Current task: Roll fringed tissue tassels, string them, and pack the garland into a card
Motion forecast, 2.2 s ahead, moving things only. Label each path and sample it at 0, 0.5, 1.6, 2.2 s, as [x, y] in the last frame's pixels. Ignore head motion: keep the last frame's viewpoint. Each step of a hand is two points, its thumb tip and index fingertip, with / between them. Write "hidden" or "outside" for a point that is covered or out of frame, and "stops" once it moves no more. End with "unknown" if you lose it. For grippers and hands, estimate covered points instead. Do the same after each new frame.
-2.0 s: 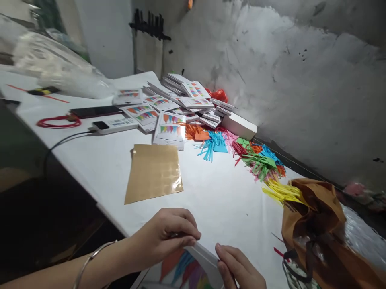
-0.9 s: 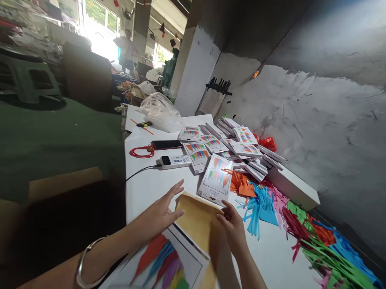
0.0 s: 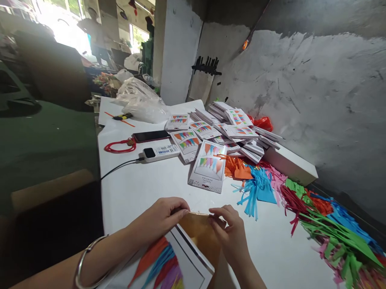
printed garland card package: [163, 263] [163, 263] [163, 264] outside
tan sticker sheet: [203, 237] [201, 238] [200, 237] [194, 237]
left hand: [188, 210]/[189, 219] [189, 209]/[188, 220] [188, 210]/[187, 219] [189, 242]/[194, 228]
right hand: [211, 218]/[207, 215] [215, 217]/[207, 218] [216, 222]/[208, 225] [202, 285]/[215, 242]

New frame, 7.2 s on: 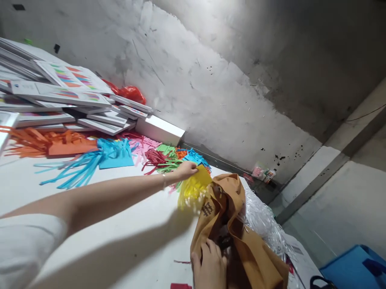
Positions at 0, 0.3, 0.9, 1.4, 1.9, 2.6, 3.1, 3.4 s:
brown tote bag: [234, 234] [227, 228] [216, 252] stops
stack of folded yellow fringed tissue: [169, 202] [153, 202] outside [108, 286] outside outside outside outside
right hand: [200, 255]/[199, 243] [192, 250]/[188, 239] [144, 256]/[158, 240] [152, 260]/[167, 248] [158, 261]/[156, 262] [147, 264]/[141, 275] [147, 262]/[144, 276] [155, 262]/[161, 248]

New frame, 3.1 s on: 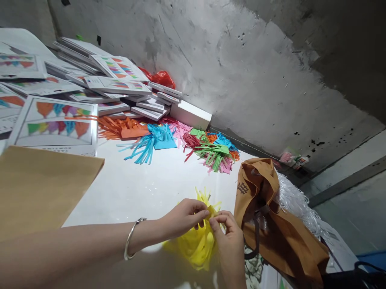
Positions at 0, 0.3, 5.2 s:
stack of folded yellow fringed tissue: [199, 233] [198, 240] [223, 162]
left hand: [210, 213]/[206, 224] [204, 219]/[201, 227] [114, 253]/[146, 233]
right hand: [212, 219]/[212, 228] [218, 220]/[220, 211] unknown

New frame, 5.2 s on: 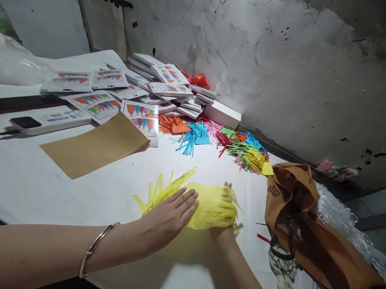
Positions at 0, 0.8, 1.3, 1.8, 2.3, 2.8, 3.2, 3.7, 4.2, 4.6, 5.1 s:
single yellow fringed tissue sheet: [196, 206] [197, 221] [199, 222] [196, 220] [197, 223] [199, 222] [199, 219] [199, 221] [196, 221] [195, 219] [193, 221]
left hand: [183, 215]/[201, 207] [183, 232]/[197, 209] [182, 228]/[197, 211] [187, 231]/[188, 238] [188, 235]/[183, 238] [188, 210]/[189, 216] [193, 202]/[192, 207] [196, 220]/[195, 214] [194, 211]/[186, 214] [193, 204]/[187, 206] [197, 208]/[192, 213]

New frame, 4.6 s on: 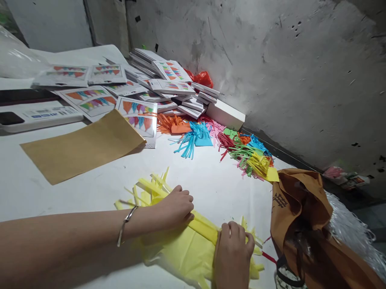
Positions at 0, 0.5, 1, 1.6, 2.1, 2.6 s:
left hand: [191, 215]/[184, 218] [195, 222]/[188, 228] [188, 219]/[182, 227] [187, 229]/[187, 230] [191, 225]/[187, 231] [187, 225]/[187, 230]
right hand: [225, 233]/[219, 230] [205, 233]/[200, 237] [217, 235]/[212, 243] [205, 233]/[197, 239] [203, 234]/[195, 240] [213, 235]/[206, 239]

